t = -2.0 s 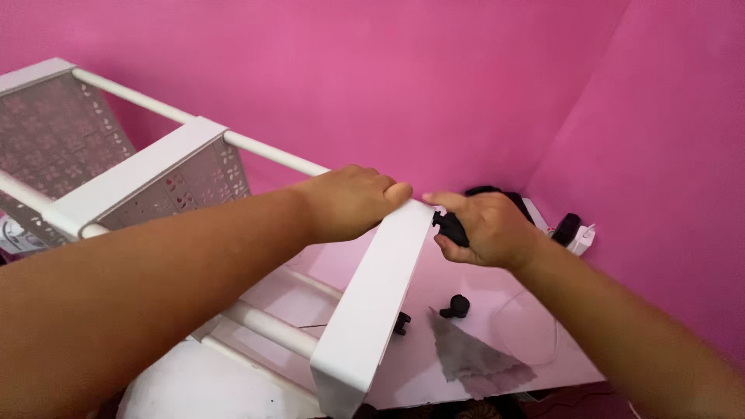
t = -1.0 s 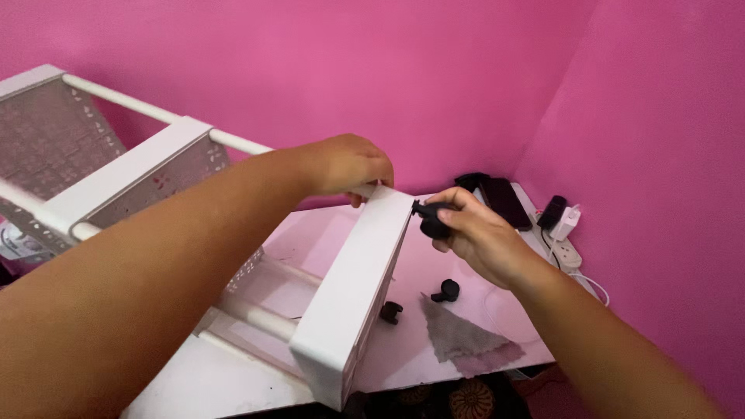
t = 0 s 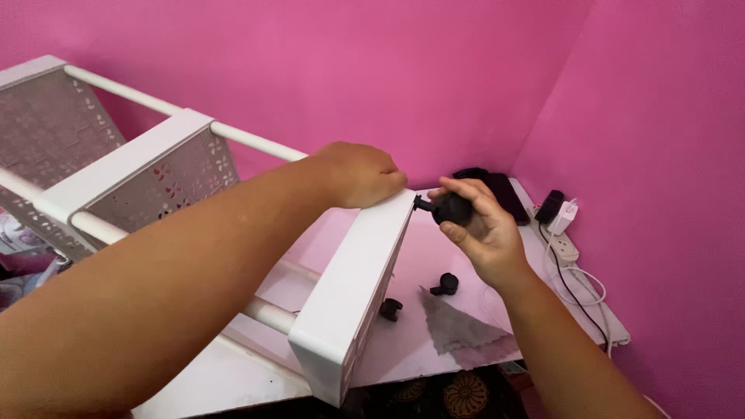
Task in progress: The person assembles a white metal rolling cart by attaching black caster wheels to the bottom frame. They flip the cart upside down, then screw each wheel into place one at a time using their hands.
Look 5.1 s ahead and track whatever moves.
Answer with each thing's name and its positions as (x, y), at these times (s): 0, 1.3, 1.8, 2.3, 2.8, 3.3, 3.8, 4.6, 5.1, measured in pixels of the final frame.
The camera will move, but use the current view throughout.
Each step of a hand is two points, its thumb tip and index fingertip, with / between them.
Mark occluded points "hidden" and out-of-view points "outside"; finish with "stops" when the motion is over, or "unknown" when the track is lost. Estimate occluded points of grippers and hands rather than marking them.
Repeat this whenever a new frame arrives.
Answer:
black caster wheel: (453, 209) (452, 205) (438, 210) (433, 214) (434, 216) (436, 216) (430, 216) (429, 209) (429, 215)
left hand: (399, 181)/(384, 191) (399, 178)/(382, 189) (402, 177)/(382, 191) (400, 176)/(381, 189) (403, 175)/(389, 193) (406, 182)/(399, 193) (413, 182)/(413, 196) (405, 184)/(428, 187) (405, 185)/(434, 176)
right hand: (440, 225)/(441, 182) (442, 225)/(443, 183) (445, 209)/(424, 199) (458, 190)/(425, 187) (427, 156)/(396, 162) (430, 135)/(387, 164) (433, 133)/(408, 177) (448, 157)/(407, 163) (451, 138)/(421, 164)

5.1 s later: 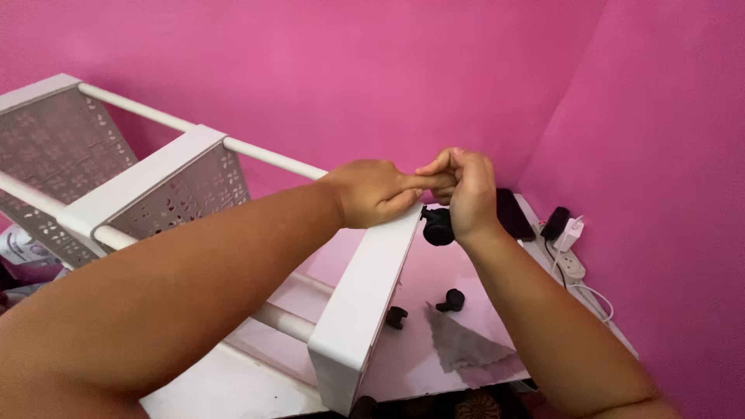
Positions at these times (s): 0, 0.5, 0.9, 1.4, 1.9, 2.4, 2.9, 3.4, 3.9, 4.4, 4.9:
black caster wheel: (438, 227) (437, 228) (438, 227) (442, 225) (478, 246) (438, 239) (437, 242) (441, 248) (443, 251) (463, 247) (440, 254)
left hand: (415, 198)/(443, 189) (409, 195)/(440, 181) (411, 188)/(411, 192) (410, 190)/(399, 200) (406, 190)/(393, 198) (409, 192)/(399, 202) (411, 200)/(388, 213) (414, 200)/(383, 215) (414, 200)/(383, 216) (415, 198)/(392, 207) (415, 198)/(391, 212)
right hand: (460, 153)/(431, 177) (454, 151)/(426, 173) (428, 210)/(428, 194) (433, 216)/(433, 210) (458, 247)/(466, 236) (425, 208)/(423, 231) (427, 216)/(427, 244) (432, 221)/(431, 248) (433, 225)/(433, 250) (440, 197)/(432, 238) (431, 207)/(443, 237)

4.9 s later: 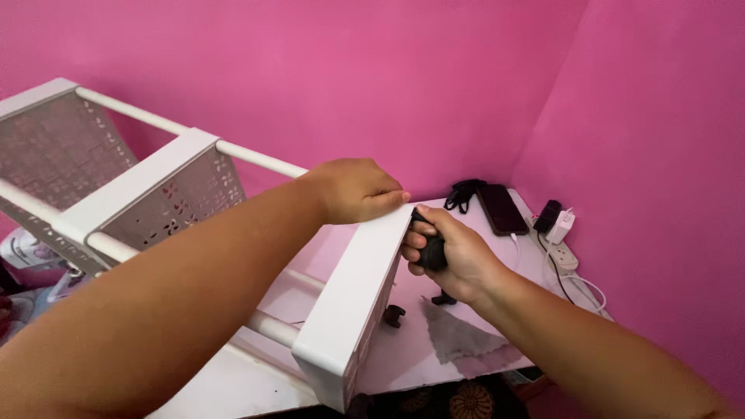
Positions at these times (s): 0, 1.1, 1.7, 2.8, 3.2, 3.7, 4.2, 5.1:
white three-tier cart: (172, 204) (168, 202) (169, 197) (178, 249) (186, 254) (188, 241) (184, 251) (174, 249)
black caster wheel: (432, 251) (440, 236) (429, 219) (436, 259) (435, 261) (439, 258) (437, 254) (461, 273)
left hand: (405, 196)/(382, 210) (405, 198)/(378, 211) (403, 197)/(382, 209) (361, 354)/(333, 296) (364, 346)/(344, 289) (371, 325)/(335, 247) (375, 326)/(371, 252) (361, 354)/(277, 346)
right hand: (422, 204)/(434, 234) (429, 203)/(420, 212) (420, 202)/(419, 204) (431, 212)/(427, 244) (437, 209)/(429, 240) (434, 201)/(426, 232) (430, 205)/(421, 235) (471, 276)/(472, 261)

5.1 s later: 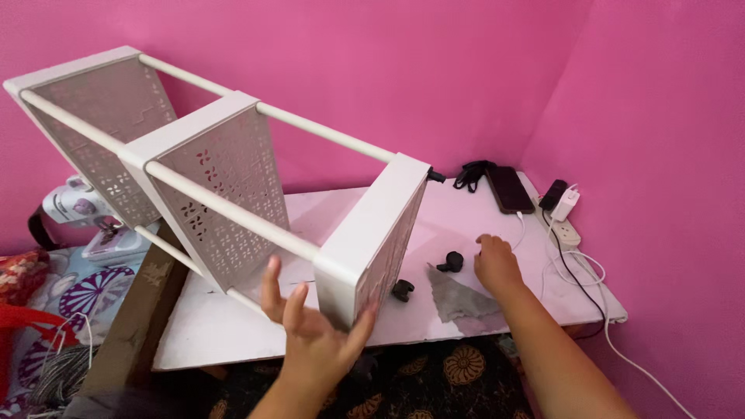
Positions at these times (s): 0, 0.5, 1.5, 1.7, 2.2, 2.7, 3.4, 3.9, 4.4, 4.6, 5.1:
white three-tier cart: (215, 198) (210, 197) (230, 210) (234, 217) stops
black caster wheel: hidden hidden (402, 308) (404, 294) (400, 307) (409, 295) (413, 292) (407, 299) (403, 299) (406, 315) (406, 305)
left hand: (374, 304)/(302, 284) (360, 346)/(332, 330) (401, 233)/(372, 238) (400, 227)/(377, 234) (401, 240)/(369, 227) (402, 237)/(374, 227) stops
right hand: (477, 256)/(479, 243) (413, 260)/(419, 233) (380, 279)/(374, 278) (419, 265)/(396, 281) (389, 286)/(383, 310) (394, 303)/(400, 287) (392, 296)/(407, 290) (405, 279)/(396, 298) (392, 310)/(394, 283) (397, 299)/(387, 302) (390, 314)/(391, 311)

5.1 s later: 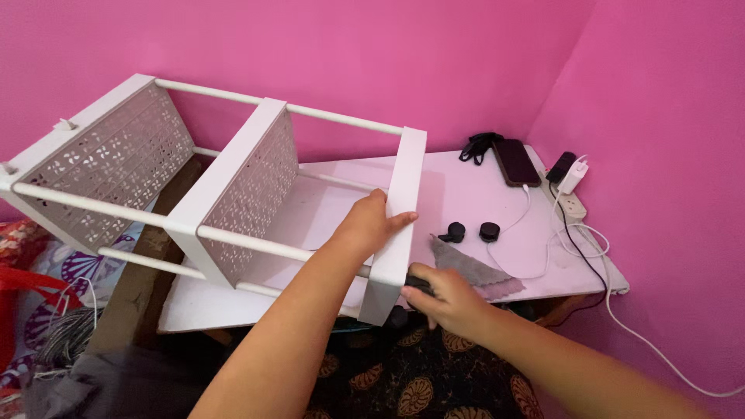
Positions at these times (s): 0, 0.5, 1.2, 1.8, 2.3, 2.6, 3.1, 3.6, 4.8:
black caster wheel: (417, 285) (419, 288) (421, 294) (424, 300) (417, 305) (416, 304) (419, 296) stops
left hand: (417, 217)/(386, 207) (418, 219)/(388, 206) (421, 222)/(392, 210) (410, 302)/(427, 245) (404, 317)/(409, 275) stops
right hand: (401, 295)/(402, 291) (407, 288)/(402, 288) (408, 305)/(410, 277) (410, 282)/(403, 282) (411, 292)/(397, 283) (410, 292)/(394, 286) (409, 302)/(400, 279) (415, 287)/(400, 287) (415, 295)/(403, 283)

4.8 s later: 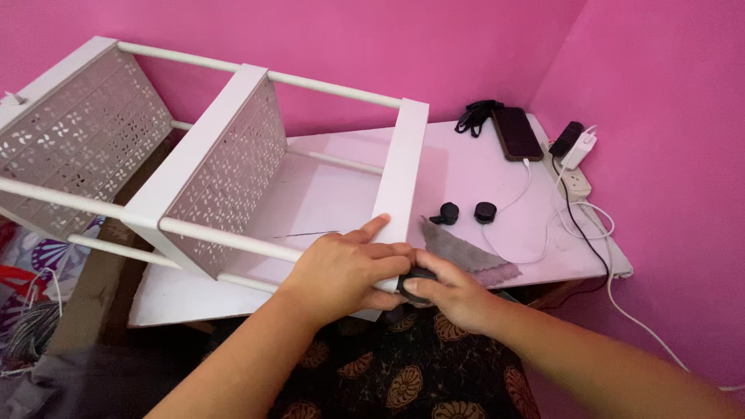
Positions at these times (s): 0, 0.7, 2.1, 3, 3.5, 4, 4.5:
black caster wheel: (417, 285) (415, 285) (427, 280) (469, 231) (475, 234) (482, 237) (482, 237)
left hand: (396, 302)/(402, 264) (402, 300)/(402, 261) (404, 294)/(400, 267) (392, 287)/(380, 250) (357, 315)/(338, 301) (361, 276)/(350, 252) (351, 248)/(352, 247)
right hand: (406, 283)/(395, 270) (409, 278)/(393, 271) (420, 285)/(411, 276) (455, 239)/(466, 225) (447, 245)/(452, 234) (599, 281)/(578, 254) outside

